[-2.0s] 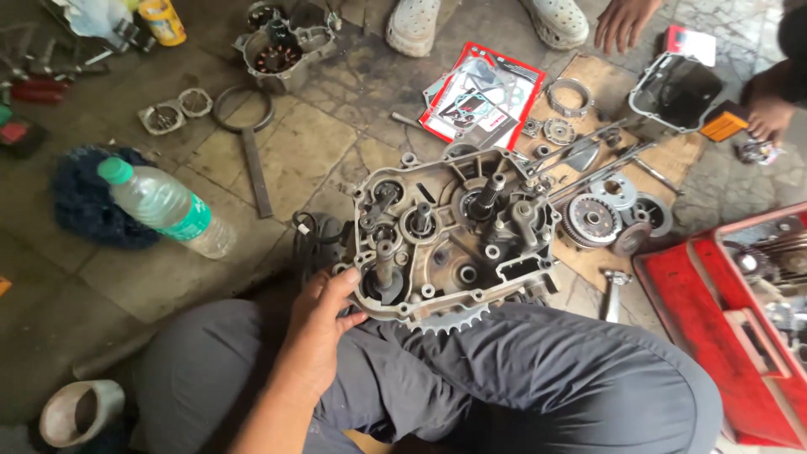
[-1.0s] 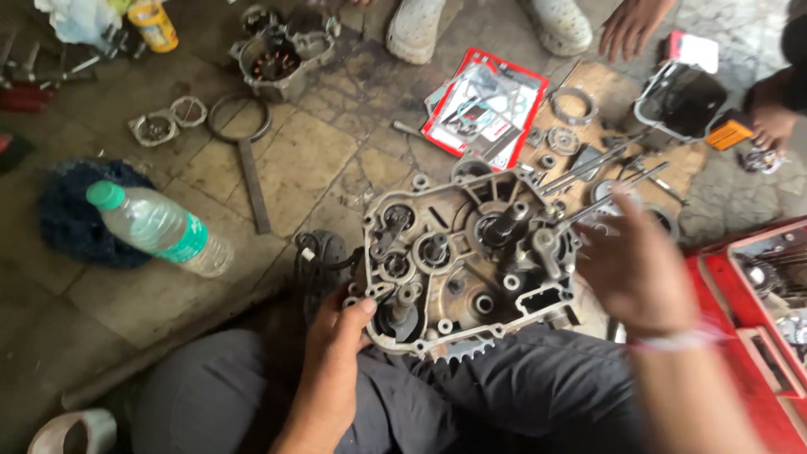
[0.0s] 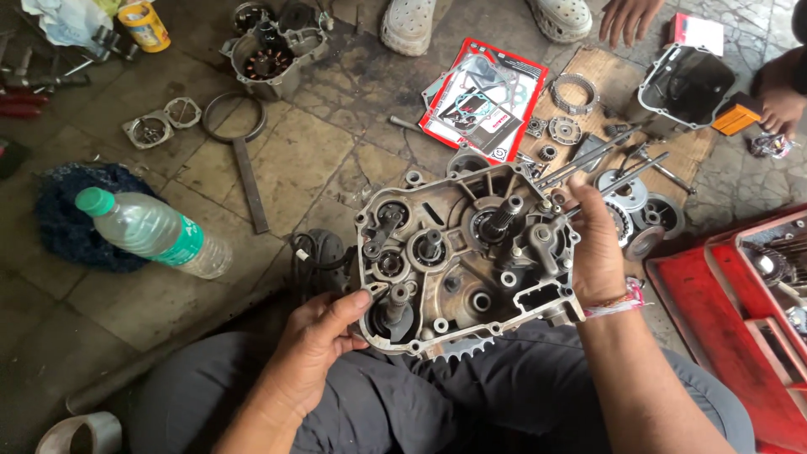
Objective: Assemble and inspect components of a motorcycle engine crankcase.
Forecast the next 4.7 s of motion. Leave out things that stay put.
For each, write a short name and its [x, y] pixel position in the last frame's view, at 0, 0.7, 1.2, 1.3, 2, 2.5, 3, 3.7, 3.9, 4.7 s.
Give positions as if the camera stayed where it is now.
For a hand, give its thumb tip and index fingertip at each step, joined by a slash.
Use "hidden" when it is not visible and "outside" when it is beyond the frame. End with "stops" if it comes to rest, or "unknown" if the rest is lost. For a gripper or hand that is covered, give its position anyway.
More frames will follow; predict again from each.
grey metal engine crankcase: [464, 256] [464, 253] [459, 239] [463, 240] [460, 230] [460, 236] [465, 231] [451, 247] [448, 244] [442, 242]
left hand: [355, 298]/[369, 303] [351, 261]/[363, 268] [344, 244]/[369, 248] [343, 244]/[367, 248] [297, 233]/[335, 245] [345, 257]/[371, 239] [359, 261]/[387, 243] stops
right hand: [579, 185]/[564, 184] [589, 204]/[580, 195] [597, 188]/[587, 183] [598, 186]/[584, 179] [590, 185]/[578, 189] [593, 187]/[583, 186] [594, 184]/[583, 176] [430, 246]/[423, 207] [429, 239]/[419, 218] [434, 230]/[456, 219]

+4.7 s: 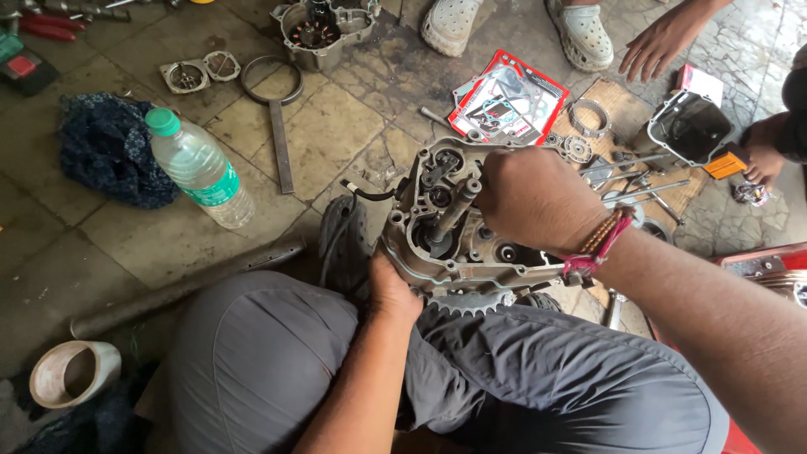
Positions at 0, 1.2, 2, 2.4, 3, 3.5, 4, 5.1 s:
grey metal engine crankcase: [480, 216] [483, 215] [488, 217] [489, 218] [487, 220] [490, 226] stops
left hand: [389, 227]/[412, 217] [383, 226]/[411, 216] [379, 228]/[408, 216] [381, 228]/[409, 216] [378, 232]/[406, 219] [466, 217]/[452, 186] [480, 205]/[473, 209] [477, 204]/[472, 214]
right hand: [487, 196]/[506, 191] [467, 114]/[451, 150] [502, 200]/[504, 179] [498, 193]/[507, 181] [488, 205]/[488, 188] [491, 215]/[483, 196] [489, 202]/[502, 189] [497, 213]/[492, 197]

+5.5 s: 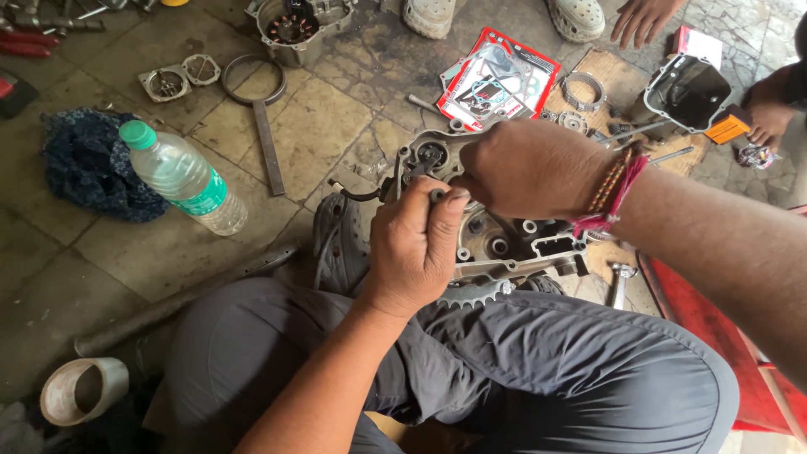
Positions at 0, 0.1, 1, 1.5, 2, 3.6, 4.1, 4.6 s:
left hand: [458, 191]/[454, 202] [458, 192]/[453, 204] [420, 191]/[425, 182] [383, 186]/[370, 209] [405, 161]/[376, 218] [407, 173]/[361, 213] [410, 177]/[362, 217] [405, 184]/[387, 233]
right hand: [477, 190]/[496, 175] [473, 194]/[487, 177] [586, 78]/[577, 87] [564, 148]/[564, 146] [557, 152]/[552, 154] outside unknown

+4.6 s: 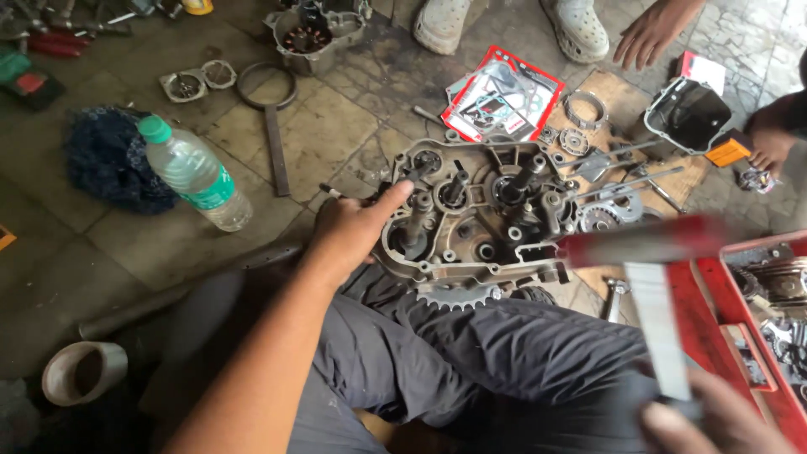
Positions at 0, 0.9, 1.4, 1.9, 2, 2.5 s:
red-headed mallet: [653, 303] [503, 239] [564, 194] [530, 219] [537, 199] [490, 170]
right hand: [662, 412]/[663, 373] [551, 333]/[546, 256] [564, 314]/[576, 248] [548, 305]/[548, 241] [550, 303]/[555, 239] [504, 234]/[514, 177]

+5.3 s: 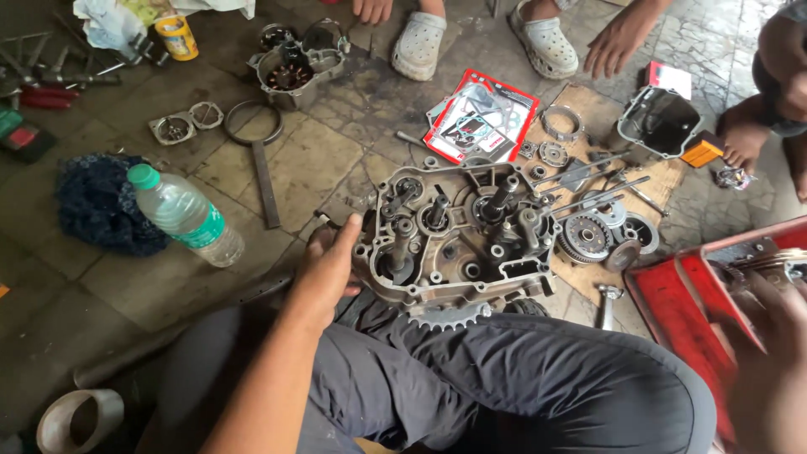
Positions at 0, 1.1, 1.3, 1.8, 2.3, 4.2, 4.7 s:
grey metal engine crankcase: [454, 237] [460, 233] [461, 234] [466, 236] [467, 236] [789, 334] [647, 320]
left hand: [355, 219]/[356, 238] [368, 228]/[385, 249] [371, 237]/[381, 260] [375, 234]/[387, 253] [371, 229]/[387, 242] [604, 346]/[648, 335] [493, 240]/[550, 241]
right hand: [696, 298]/[733, 264] [608, 182]/[573, 180] [594, 179]/[573, 179] [621, 192]/[542, 162] [599, 186]/[548, 169] unknown

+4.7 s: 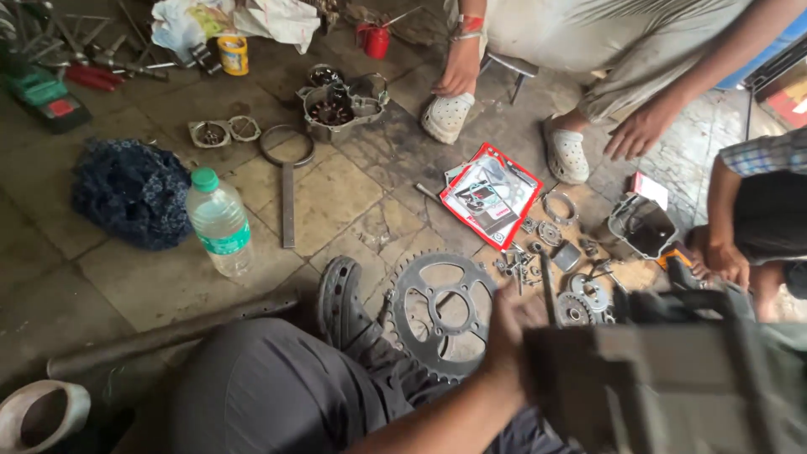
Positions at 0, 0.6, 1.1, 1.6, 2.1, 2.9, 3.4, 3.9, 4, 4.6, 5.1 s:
grey metal engine crankcase: [656, 378] [542, 284] [565, 248] [505, 274] [456, 276] [436, 221] [447, 216] [466, 209] [471, 213] [479, 226] [490, 233]
left hand: [517, 284]/[569, 294] [419, 243]/[433, 224] [507, 321]/[490, 221] [455, 273]/[420, 232] [397, 261]/[387, 219] [375, 201]/[370, 182] [380, 208]/[376, 181] [380, 187]/[392, 180] [390, 184]/[402, 181] [397, 198]/[411, 197] [421, 194]/[433, 199]

